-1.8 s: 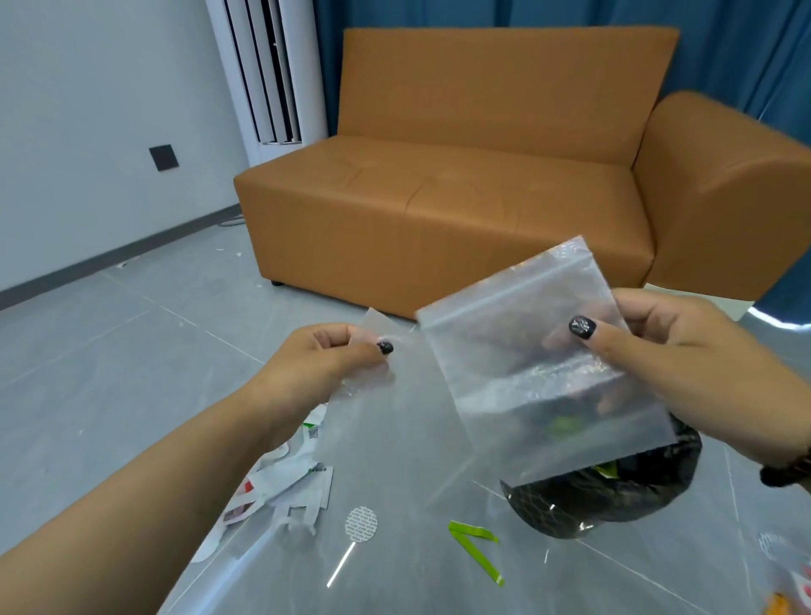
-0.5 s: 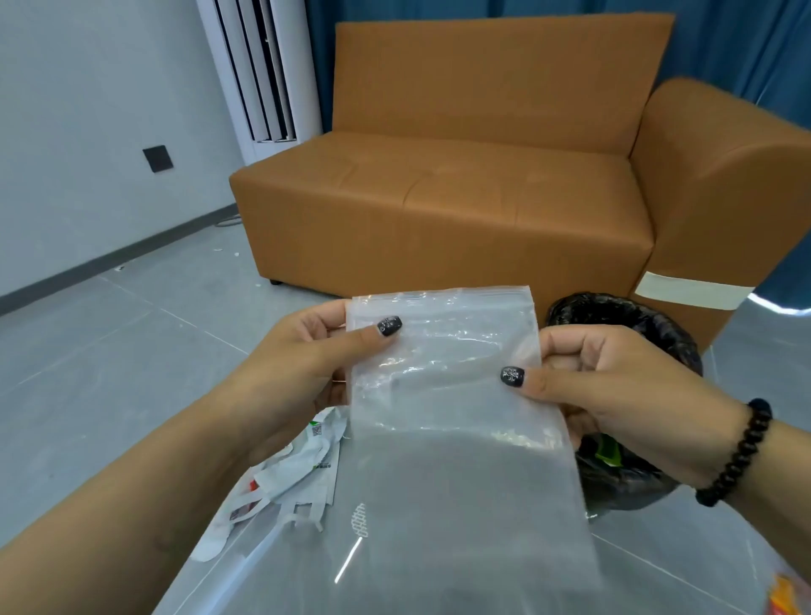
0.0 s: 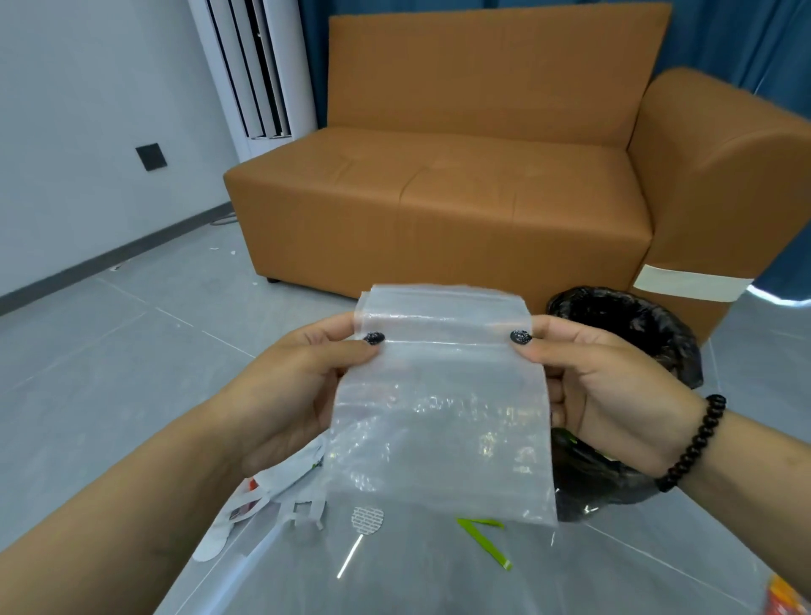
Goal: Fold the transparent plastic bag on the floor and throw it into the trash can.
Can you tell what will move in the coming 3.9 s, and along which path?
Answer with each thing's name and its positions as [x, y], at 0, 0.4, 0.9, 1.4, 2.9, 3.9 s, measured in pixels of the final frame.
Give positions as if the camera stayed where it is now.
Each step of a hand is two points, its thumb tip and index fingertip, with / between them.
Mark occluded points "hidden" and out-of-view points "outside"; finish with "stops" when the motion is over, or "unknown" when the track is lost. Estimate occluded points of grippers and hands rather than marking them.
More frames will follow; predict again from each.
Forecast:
transparent zip plastic bags: [444, 399] [444, 429] [464, 400] [459, 397] [467, 375] [534, 396]
left hand: [383, 356]/[418, 334] [359, 342]/[407, 360] [409, 363]/[413, 346] [382, 356]/[415, 373] [425, 382]/[426, 369] [392, 383]/[399, 375]
right hand: [511, 348]/[486, 344] [540, 336]/[491, 368] [505, 377]/[488, 351] [518, 364]/[491, 377] [504, 381]/[500, 353] [543, 387]/[537, 387]

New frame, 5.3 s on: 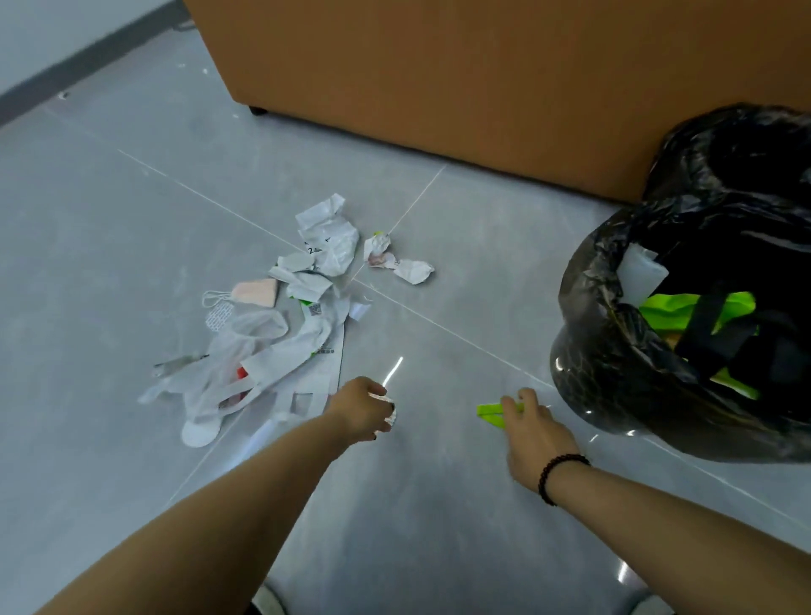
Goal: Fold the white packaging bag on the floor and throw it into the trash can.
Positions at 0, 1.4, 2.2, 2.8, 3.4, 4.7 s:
green wrapper strip: [494, 413] outside hidden hidden hidden hidden
round printed foil seal: [384, 415] [793, 214] hidden hidden hidden hidden
white packaging bag with handles: [308, 349] [308, 349] [305, 352] [396, 371] [493, 563] outside
left hand: [389, 410]/[387, 401] [396, 308]/[413, 325] [320, 453]/[321, 426] [413, 278]/[416, 271] unknown
right hand: [518, 444]/[504, 400] outside [447, 337]/[443, 306] [510, 270]/[549, 309] [548, 481]/[608, 457] unknown

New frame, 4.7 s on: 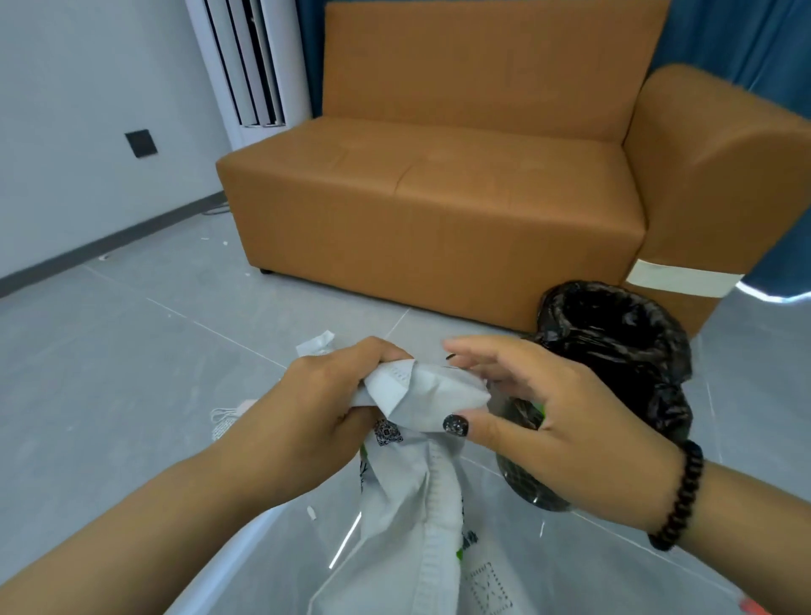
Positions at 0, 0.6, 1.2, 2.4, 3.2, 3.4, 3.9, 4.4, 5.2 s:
white packaging bag with handles: [412, 476] [430, 493] [388, 478] [407, 456] [433, 419] [424, 422] [428, 414] [422, 409] [433, 391]
left hand: [372, 401]/[419, 373] [455, 535]/[422, 453] [413, 386]/[401, 364] [406, 401]/[411, 394] [423, 402]/[425, 387] [360, 394]/[386, 442] [424, 410]/[410, 400] [392, 361]/[422, 376] [418, 377]/[403, 361]
right hand: [454, 414]/[439, 343] [472, 375]/[471, 371] [456, 387]/[448, 348] [446, 393]/[441, 377] [456, 405]/[452, 357] [437, 417]/[443, 367] [445, 417]/[442, 366] [447, 432]/[436, 392] [449, 405]/[452, 358]

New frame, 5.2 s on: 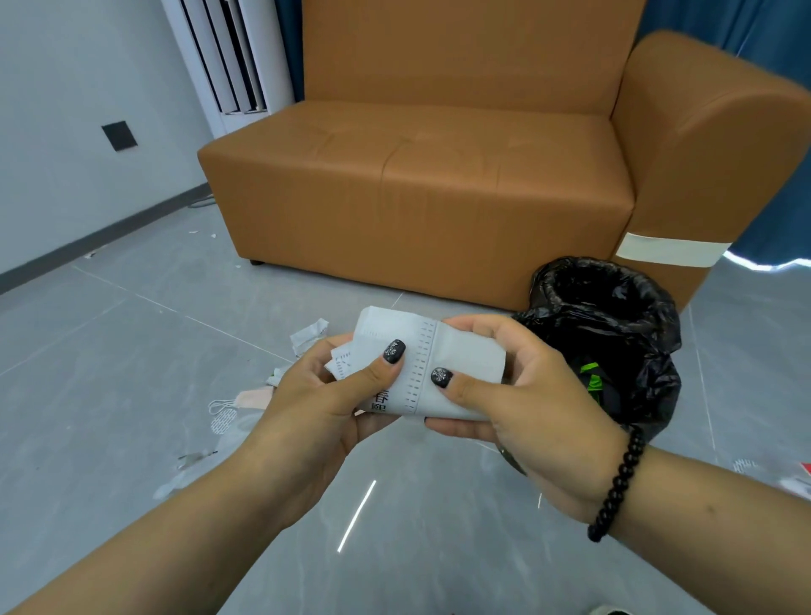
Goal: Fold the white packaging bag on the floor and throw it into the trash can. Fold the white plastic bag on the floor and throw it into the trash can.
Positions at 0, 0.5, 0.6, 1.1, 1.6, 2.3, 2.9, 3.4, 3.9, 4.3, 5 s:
white packaging bag with handles: [421, 365] [568, 350] [565, 366] [528, 376] [535, 385] [535, 385] [535, 385] [535, 385] [535, 385] hidden hidden
crumpled white and green paper wrapper: hidden [365, 358] [365, 358] [365, 358] [365, 358] [365, 358] [365, 358] [364, 365] [372, 385] [394, 355] [400, 292]
white printed plastic bag: [309, 337] [309, 337] [309, 337] [309, 337] [309, 337] [309, 337] [309, 337] [315, 345] [323, 360] [359, 377] [472, 350]
left hand: [405, 352]/[391, 339] [386, 381]/[397, 367] [383, 385]/[398, 372] [376, 397]/[389, 391] [379, 399]/[393, 395] [304, 405]/[308, 404] [313, 419]/[312, 408] [333, 394]/[329, 389] [322, 402]/[323, 401] [350, 366]/[337, 349] [357, 312]/[398, 324]
right hand: [437, 379]/[438, 333] [590, 350]/[570, 322] [588, 365]/[566, 340] [522, 374]/[539, 379] [510, 343]/[530, 361] [386, 365]/[390, 373] [368, 387]/[365, 372] [386, 402]/[382, 390] [401, 388]/[393, 385] [418, 336]/[406, 336] [458, 301]/[440, 297]

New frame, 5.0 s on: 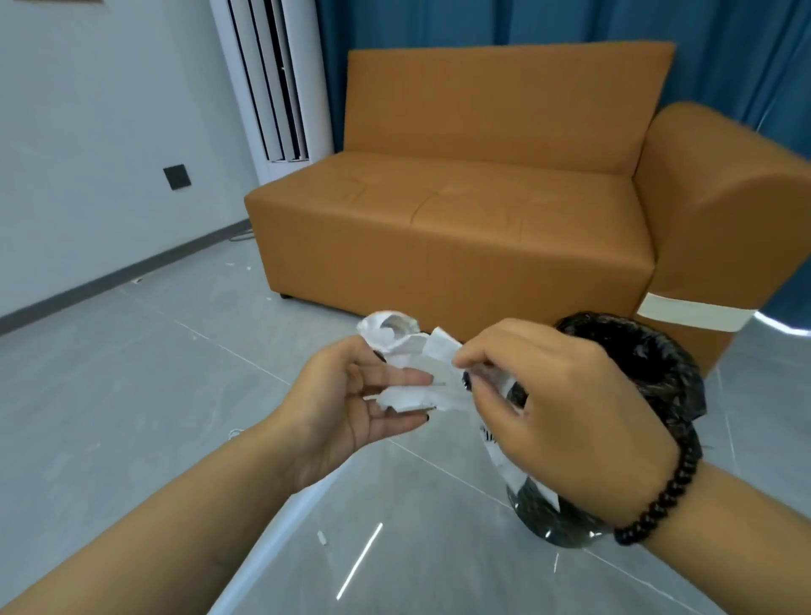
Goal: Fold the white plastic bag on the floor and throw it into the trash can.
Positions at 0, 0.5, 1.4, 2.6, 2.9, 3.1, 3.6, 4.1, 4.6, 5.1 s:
crumpled white and green paper wrapper: [424, 361] [467, 390] [488, 396] [442, 416] [452, 419] [461, 407] [449, 402] [571, 383] [569, 438] hidden
white printed plastic bag: [488, 418] [470, 458] [417, 420] [514, 524] [521, 522] [528, 516] [496, 520] [451, 438] [434, 431] [475, 471]
left hand: [384, 371]/[421, 387] [436, 377]/[438, 399] [473, 441]/[453, 394] [448, 418]/[452, 450] [438, 431]/[459, 452] [430, 419]/[459, 439] [393, 341]/[471, 425] [431, 421]/[435, 412] [399, 432]/[405, 432] [400, 426]/[411, 433]
right hand: [477, 374]/[460, 369] [445, 490]/[448, 471] [492, 384]/[492, 363] [457, 417]/[463, 388] [464, 421]/[454, 380] [479, 400]/[467, 383] [429, 428]/[456, 411] [569, 373]/[583, 375] [570, 423]/[578, 410] [454, 363]/[449, 356]

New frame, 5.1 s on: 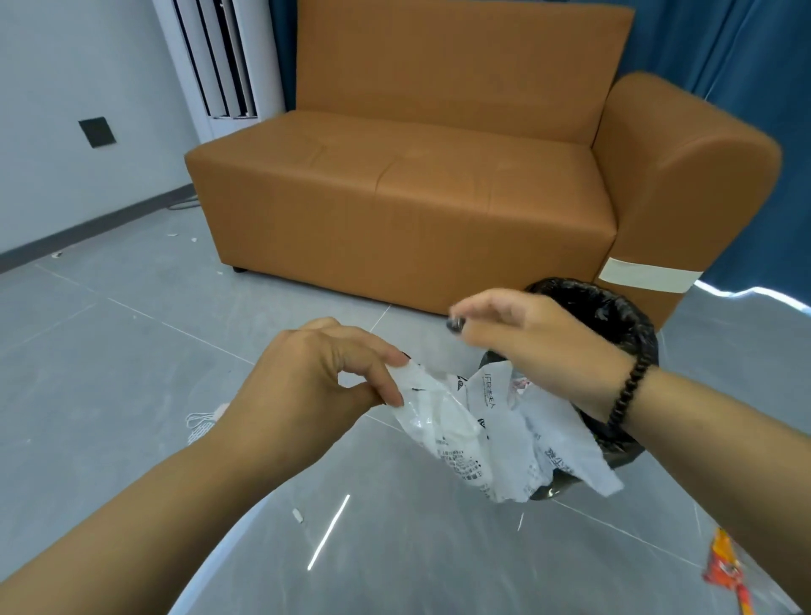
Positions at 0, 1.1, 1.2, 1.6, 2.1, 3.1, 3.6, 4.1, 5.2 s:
white printed plastic bag: [488, 431] [424, 430] [428, 422] [438, 462] [427, 450] [423, 417] [426, 389] [425, 402] [543, 365]
left hand: [395, 392]/[411, 397] [432, 399]/[444, 366] [416, 394]/[436, 362] [432, 367]/[440, 392] [443, 406]/[437, 418] [428, 403]/[421, 371] [416, 369]/[427, 380] [420, 396]/[404, 381] [392, 413]/[397, 412]
right hand: [451, 322]/[442, 316] [497, 374]/[469, 366] [486, 376]/[464, 366] [462, 382]/[459, 348] [462, 402]/[458, 400] [462, 383]/[448, 343] [464, 394]/[453, 392] [453, 399]/[446, 392] [556, 371]/[551, 359]

